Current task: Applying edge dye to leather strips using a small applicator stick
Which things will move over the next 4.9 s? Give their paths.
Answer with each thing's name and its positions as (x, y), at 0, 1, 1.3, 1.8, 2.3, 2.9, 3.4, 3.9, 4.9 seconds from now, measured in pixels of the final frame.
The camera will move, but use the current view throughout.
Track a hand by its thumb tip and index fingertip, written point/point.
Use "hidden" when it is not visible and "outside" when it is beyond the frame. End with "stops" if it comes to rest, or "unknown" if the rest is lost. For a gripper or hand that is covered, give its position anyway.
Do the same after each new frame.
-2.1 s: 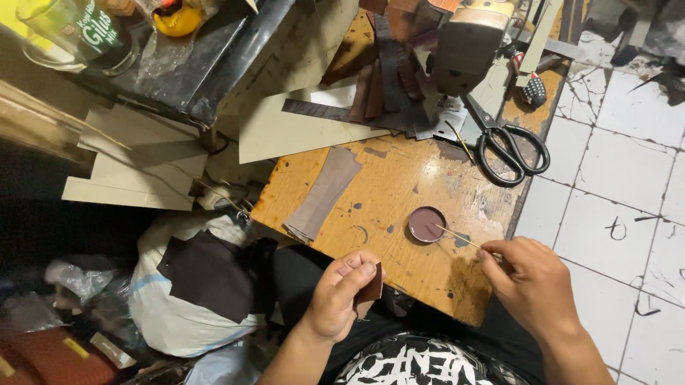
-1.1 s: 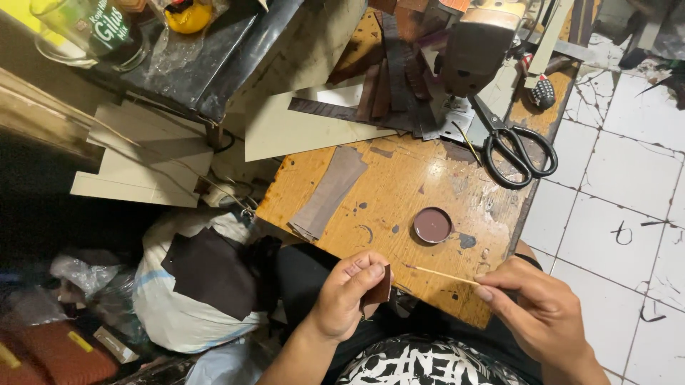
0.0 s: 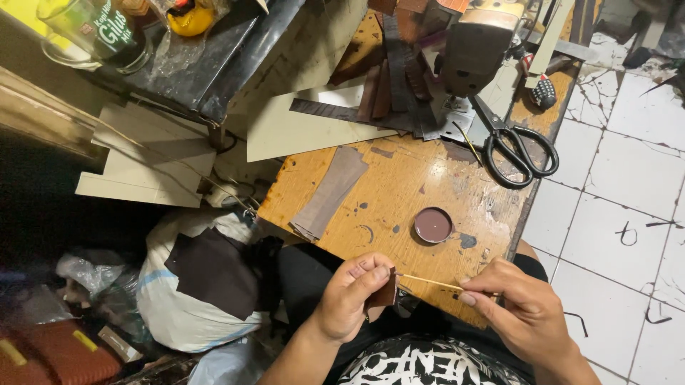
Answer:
thin wooden applicator stick: (430, 281) (428, 298) (430, 298) (469, 245) (466, 245) (438, 284) (438, 285) (436, 285) (427, 284)
reddish-brown leather strip: (384, 291) (382, 283) (382, 283) (378, 279) (376, 273) (385, 276) stops
left hand: (388, 267)/(391, 283) (385, 261)/(391, 274) (383, 260)/(391, 274) (376, 257)/(381, 265) (372, 254)/(377, 257) (382, 255)/(386, 267) (382, 254)/(387, 267) stops
right hand: (466, 295)/(465, 290) (459, 313)/(459, 305) (460, 311)/(460, 304) (485, 264)/(487, 258) (482, 259)/(484, 258) (473, 297)/(474, 292) (473, 298)/(476, 293) (472, 298)/(473, 295) (458, 300)/(459, 295)

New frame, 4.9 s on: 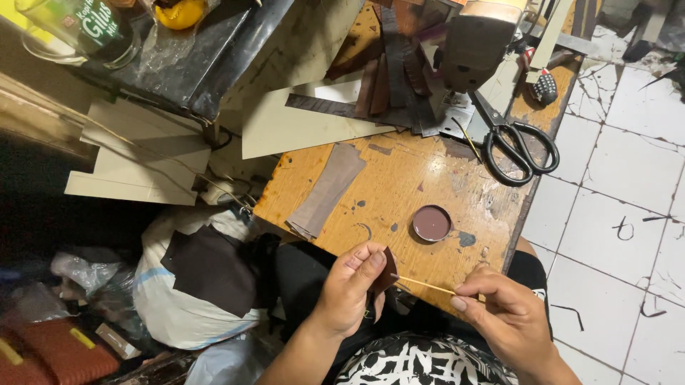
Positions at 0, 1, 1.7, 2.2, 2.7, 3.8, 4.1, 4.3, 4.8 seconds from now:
thin wooden applicator stick: (426, 284) (485, 233) (481, 237) (429, 237) (414, 248) (409, 257) (420, 271) (457, 244) (498, 216)
reddish-brown leather strip: (384, 276) (377, 257) (387, 282) (375, 293) (373, 291) (373, 293) (377, 291) (383, 274) (366, 202)
left hand: (382, 253)/(390, 267) (360, 248)/(362, 228) (375, 261)/(365, 222) (375, 269)/(377, 226) (372, 275)/(378, 230) (374, 276)/(379, 232) (371, 268)/(372, 224) (369, 264)/(366, 212) (346, 192)/(339, 161)
right hand: (457, 301)/(458, 296) (505, 266)/(503, 258) (496, 267)/(496, 255) (444, 267)/(445, 259) (432, 270)/(431, 262) (429, 279)/(429, 272) (439, 291)/(438, 286) (465, 272)/(467, 264) (492, 247)/(493, 241)

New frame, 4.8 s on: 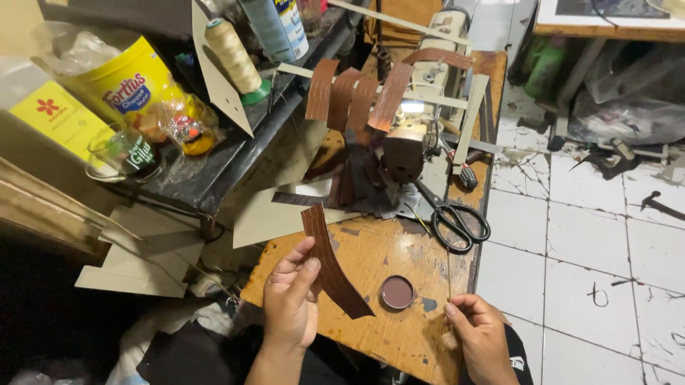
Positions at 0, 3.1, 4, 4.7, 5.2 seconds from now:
thin wooden applicator stick: (449, 280) (460, 270) (458, 266) (458, 262) (452, 265)
reddish-brown leather strip: (330, 269) (408, 24) hidden hidden hidden
left hand: (315, 263)/(309, 240) (340, 136)/(350, 117) (317, 286)/(299, 267) (298, 288)/(289, 287) (299, 293)/(292, 273)
right hand: (450, 308)/(451, 304) (454, 290)/(451, 295) (456, 288)/(458, 286) stops

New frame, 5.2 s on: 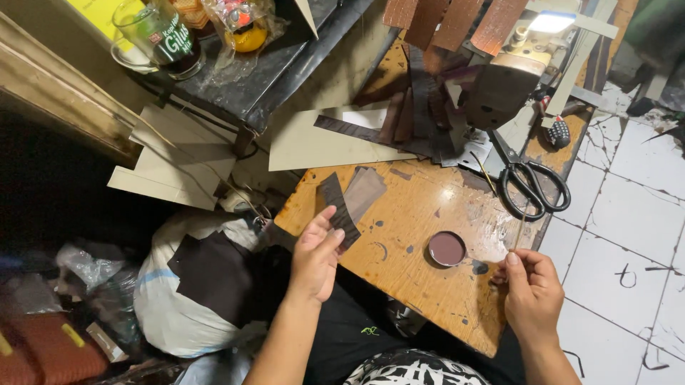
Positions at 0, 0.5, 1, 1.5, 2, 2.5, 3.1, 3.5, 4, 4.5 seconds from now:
thin wooden applicator stick: (519, 232) (465, 254) (473, 264) (472, 266) (459, 279) (445, 280) (454, 274) (457, 275) (465, 273) (479, 261)
dark textured leather strip with gray-brown back: (339, 211) (363, 222) (370, 226) (371, 226) (402, 241) (409, 249) (412, 252) (414, 255) (415, 256) (395, 247)
left hand: (341, 232)/(334, 209) (364, 242)/(357, 219) (375, 248)/(366, 224) (376, 247)/(368, 224) (393, 255)/(394, 232) (400, 262)/(402, 239) (403, 267)/(403, 243) (405, 270)/(406, 247) (405, 271)/(406, 247) (393, 267)/(392, 243)
right hand: (513, 258)/(513, 255) (492, 281)/(492, 272) (497, 284)/(498, 281) (495, 284)/(495, 282) (489, 306)/(492, 294) (475, 307)/(479, 296) (484, 302)/(488, 293) (484, 302)/(486, 294) (490, 300)/(490, 292) (504, 283)/(503, 280)

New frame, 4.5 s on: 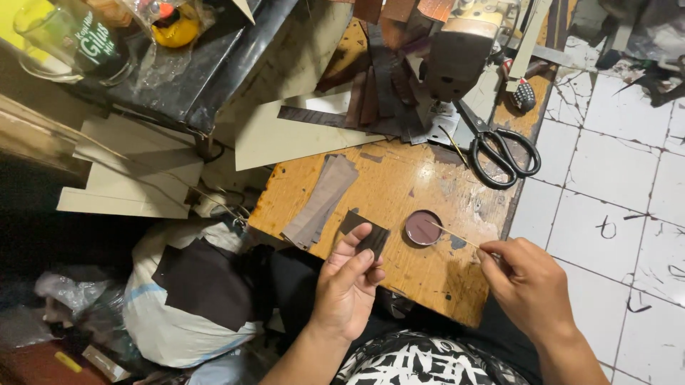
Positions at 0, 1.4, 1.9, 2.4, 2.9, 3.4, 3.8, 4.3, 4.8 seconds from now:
thin wooden applicator stick: (456, 236) (439, 255) (432, 257) (425, 269) (428, 261) (452, 234) (455, 242) (453, 243) (443, 274)
dark textured leather strip with gray-brown back: (366, 234) (386, 239) (386, 237) (386, 238) (386, 239) (380, 244) (369, 234) (366, 231) (380, 225)
left hand: (369, 254)/(367, 229) (380, 251)/(380, 229) (381, 252)/(380, 228) (380, 252)/(379, 228) (381, 255)/(380, 231) (373, 254)/(381, 238) (372, 253)/(366, 227) (366, 247)/(361, 223) (372, 249)/(375, 219)
right hand: (482, 254)/(481, 252) (474, 280)/(475, 270) (465, 280)/(467, 270) (458, 287)/(461, 281) (461, 284)/(464, 276) (482, 258)/(478, 251) (475, 258)/(478, 255) (479, 259)/(480, 256) (479, 293)/(478, 283)

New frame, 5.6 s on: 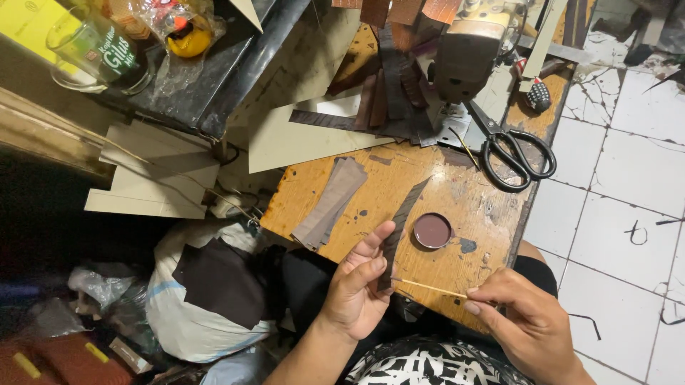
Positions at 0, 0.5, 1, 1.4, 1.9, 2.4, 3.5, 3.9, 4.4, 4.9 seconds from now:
thin wooden applicator stick: (432, 288) (431, 291) (430, 291) (427, 291) (438, 266) (464, 246) (435, 275) (433, 272) (428, 272) (430, 261)
dark textured leather strip with gray-brown back: (395, 232) (394, 234) (390, 236) (390, 236) (387, 239) (380, 237) (393, 242) stops
left hand: (383, 261)/(390, 227) (383, 263)/(389, 228) (379, 264)/(386, 229) (380, 266)/(385, 230) (378, 272)/(384, 226) (374, 260)/(375, 227) (385, 269)/(391, 224) stops
right hand: (468, 306)/(471, 299) (468, 306)/(470, 301) (467, 306)/(467, 300) (465, 303)/(466, 300) (472, 284)/(471, 281) (487, 263)/(488, 262) (472, 295)/(472, 285) (466, 295)/(467, 287) (457, 291)/(459, 287) (455, 284)/(456, 281)

